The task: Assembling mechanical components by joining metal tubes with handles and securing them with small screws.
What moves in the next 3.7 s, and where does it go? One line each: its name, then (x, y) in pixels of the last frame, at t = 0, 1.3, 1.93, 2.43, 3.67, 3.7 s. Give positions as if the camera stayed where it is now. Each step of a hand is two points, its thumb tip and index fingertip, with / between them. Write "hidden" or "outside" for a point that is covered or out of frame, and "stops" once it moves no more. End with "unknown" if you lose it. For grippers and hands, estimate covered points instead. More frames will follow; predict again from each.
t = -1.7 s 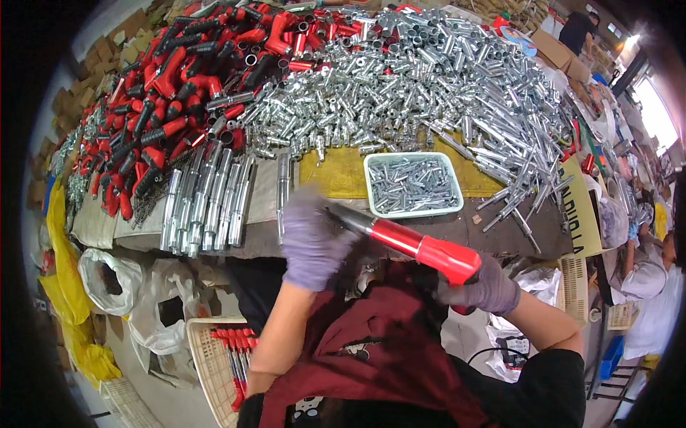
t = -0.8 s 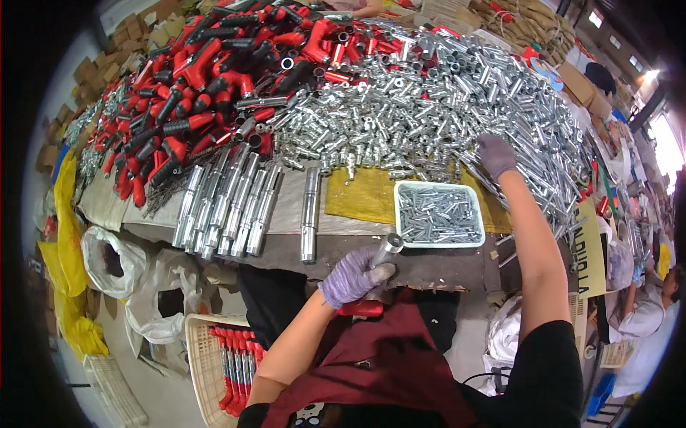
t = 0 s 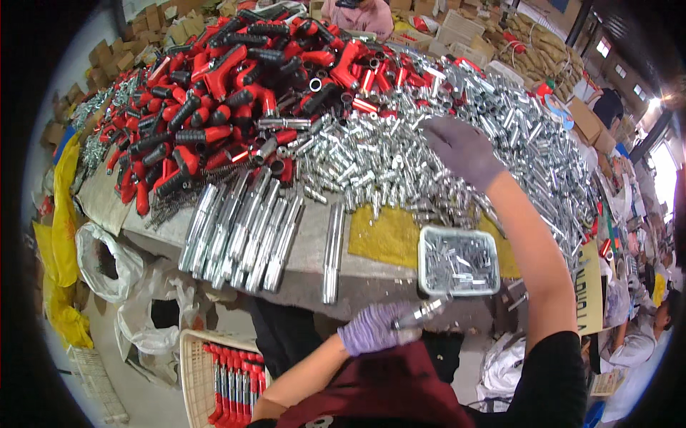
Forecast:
red-handled tool with steel barrel: (394, 324) (398, 311) (400, 316) (407, 320) (386, 356) (387, 357)
short steel nozzle cap: hidden (459, 269) (420, 313) (420, 322) (354, 341) (357, 341)
slim steel pin: (431, 309) (427, 293) hidden hidden hidden hidden
left hand: (416, 335)/(420, 312) (416, 324)/(413, 297) (421, 328)/(420, 303) (427, 335)/(426, 304) (372, 338)/(375, 342) (380, 343)/(383, 347)
right hand: (429, 137)/(424, 126) (464, 284)/(450, 254) (438, 322)/(426, 307) (436, 331)/(429, 309) (396, 379)/(389, 350) (394, 376)/(388, 349)

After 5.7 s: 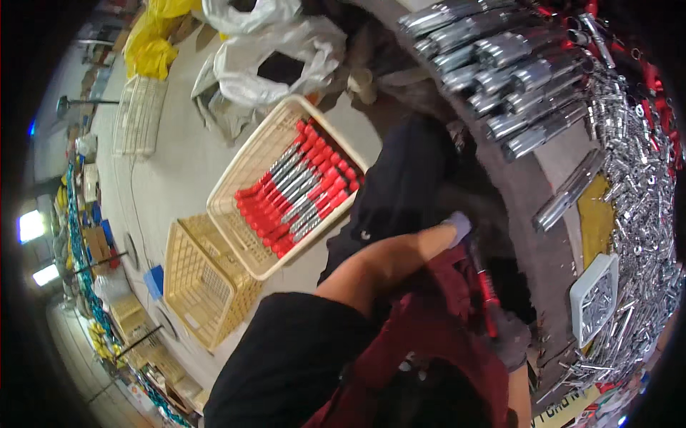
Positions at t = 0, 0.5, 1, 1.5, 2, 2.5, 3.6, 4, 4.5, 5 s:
red-handled tool with steel barrel: (485, 284) (434, 246) (305, 186) (305, 178) (306, 189) stops
long steel tube: (568, 190) (568, 190) (568, 190) (568, 190) (568, 190) (568, 190) (568, 190) (568, 190) (557, 186) (532, 238)
left hand: (462, 235)/(460, 229) (386, 122)/(381, 106) (345, 196)/(345, 168) (317, 188)/(315, 173) (297, 210)/(295, 203) (303, 233)/(297, 231) (298, 226)/(297, 227) (294, 227)/(289, 222) (398, 178)/(405, 180) (521, 276)/(534, 227)
right hand: (480, 324)/(493, 300) (514, 284)/(484, 277) (418, 222)/(416, 214) (461, 264)/(461, 253) (455, 255)/(460, 245) (452, 255)/(456, 245) (436, 254)/(439, 242) (416, 269)/(422, 254) (589, 146)/(600, 150) (541, 250)/(564, 212)

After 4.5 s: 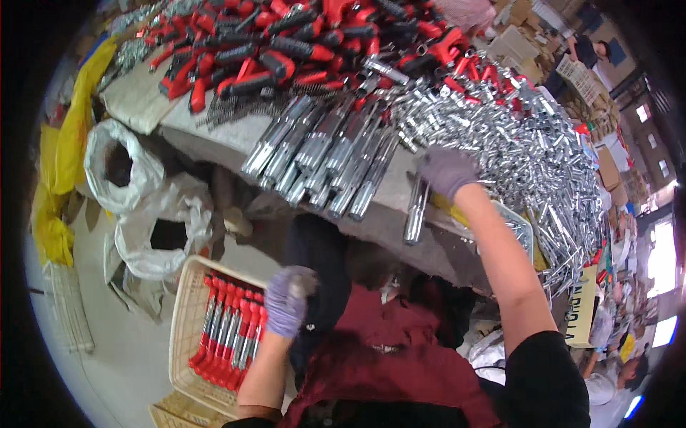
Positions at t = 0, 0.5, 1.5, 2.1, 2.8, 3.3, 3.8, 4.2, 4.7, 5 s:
long steel tube: (417, 207) (419, 254) (425, 294) (397, 303) (418, 290) (426, 281) (395, 302) (396, 304) stops
left hand: (304, 279)/(310, 278) (426, 279)/(415, 245) (427, 304)/(423, 295) (400, 312)/(402, 302) (418, 302)/(418, 292) (423, 298)/(423, 292) (398, 312)/(400, 304) (400, 315)/(403, 307) (408, 319)/(409, 311) (403, 313)/(405, 311)
right hand: (416, 166)/(429, 159) (421, 255)/(421, 222) (428, 273)/(428, 259) (434, 277)/(440, 278) (446, 266)/(451, 266) (457, 262)/(460, 258) (432, 279)/(436, 280) stops

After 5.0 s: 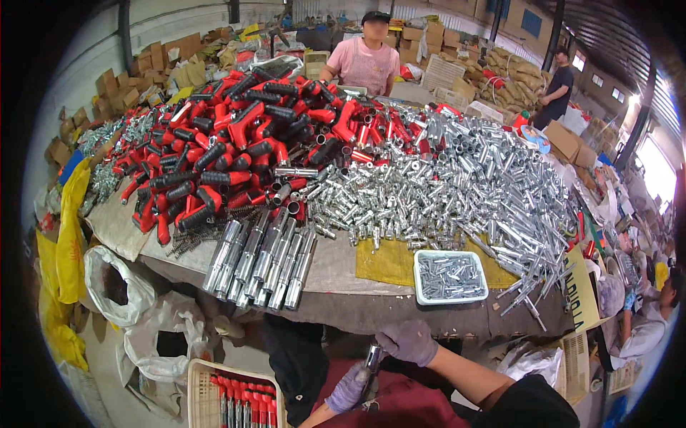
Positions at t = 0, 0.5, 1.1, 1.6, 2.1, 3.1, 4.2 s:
long steel tube: (371, 364) (372, 344) (355, 290) (368, 274) (356, 262) (364, 263) (356, 283)
red metal sleeve: hidden hidden hidden (388, 149) (415, 201) (374, 220) (371, 257)
left hand: (368, 372)/(376, 369) (371, 353)/(377, 346) (361, 300)/(357, 284) (372, 294)/(364, 277) (359, 276)/(357, 271) (367, 279)/(368, 272) (368, 283)/(365, 266)
right hand: (379, 337)/(386, 336) (401, 311)/(403, 308) (372, 144)/(380, 139) (389, 156)/(392, 139) (422, 212)/(425, 211) (372, 232)/(371, 197) (390, 200)/(381, 196)

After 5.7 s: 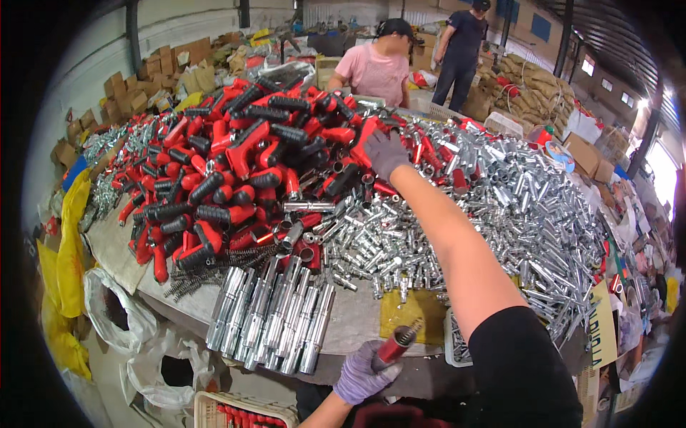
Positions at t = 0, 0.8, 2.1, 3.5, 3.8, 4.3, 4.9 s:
long steel tube: (378, 364) (384, 354) (395, 378) (428, 409) (421, 403) (380, 369) (335, 347)
red and black pistol-grip handle: (364, 142) (457, 230) (474, 385) (572, 425) outside (510, 343) (406, 294)
red metal sleeve: (396, 345) (406, 328) (428, 360) (460, 394) (449, 378) (434, 349) (399, 316)
pair of red-handled tools: hidden hidden hidden (613, 126) (613, 126) (613, 126) (397, 150)
coil spring: (415, 326) (427, 304) hidden hidden hidden hidden hidden
left hand: (397, 367)/(382, 348) (405, 360)/(393, 334) (415, 385)/(409, 357) (449, 404)/(435, 379) (450, 395)/(437, 374) (417, 363)/(414, 345) (389, 333)/(386, 317)
right hand: (375, 156)/(370, 147) (453, 250)/(445, 199) (477, 381)/(483, 344) (551, 354)/(528, 325) (546, 367)/(518, 345) (476, 256)/(472, 246) (371, 163)/(392, 165)

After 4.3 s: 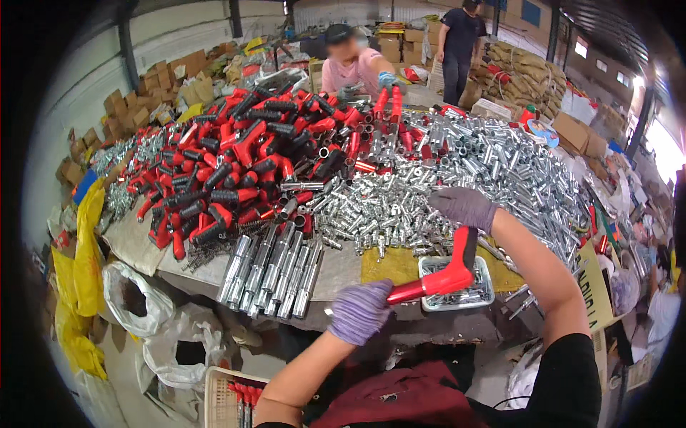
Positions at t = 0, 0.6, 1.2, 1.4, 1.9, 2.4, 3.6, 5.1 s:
long steel tube: (354, 306) (320, 295) (314, 293) (314, 292) (322, 296) hidden hidden (334, 294)
red and black pistol-grip handle: (458, 270) (391, 247) (389, 245) (388, 246) hidden hidden hidden (404, 248)
red metal sleeve: (404, 292) (375, 268) (374, 267) (370, 267) (377, 270) hidden hidden (375, 269)
pair of red-handled tools: (386, 123) (376, 131) (385, 130) (366, 142) (331, 185) (244, 381) (243, 417) hidden
left hand: (390, 306)/(386, 289) (367, 284)/(363, 270) (371, 278)/(367, 269) (362, 272)/(359, 265) (364, 220)/(355, 208) (320, 374)/(321, 352) outside/(262, 421) (366, 293)/(358, 272)
right hand: (431, 207)/(432, 202) (351, 149)/(370, 150) (385, 149)/(396, 145) (376, 165)/(385, 153) (376, 225)/(381, 210) (285, 373)/(265, 276) (256, 398)/(252, 391) (405, 171)/(415, 160)

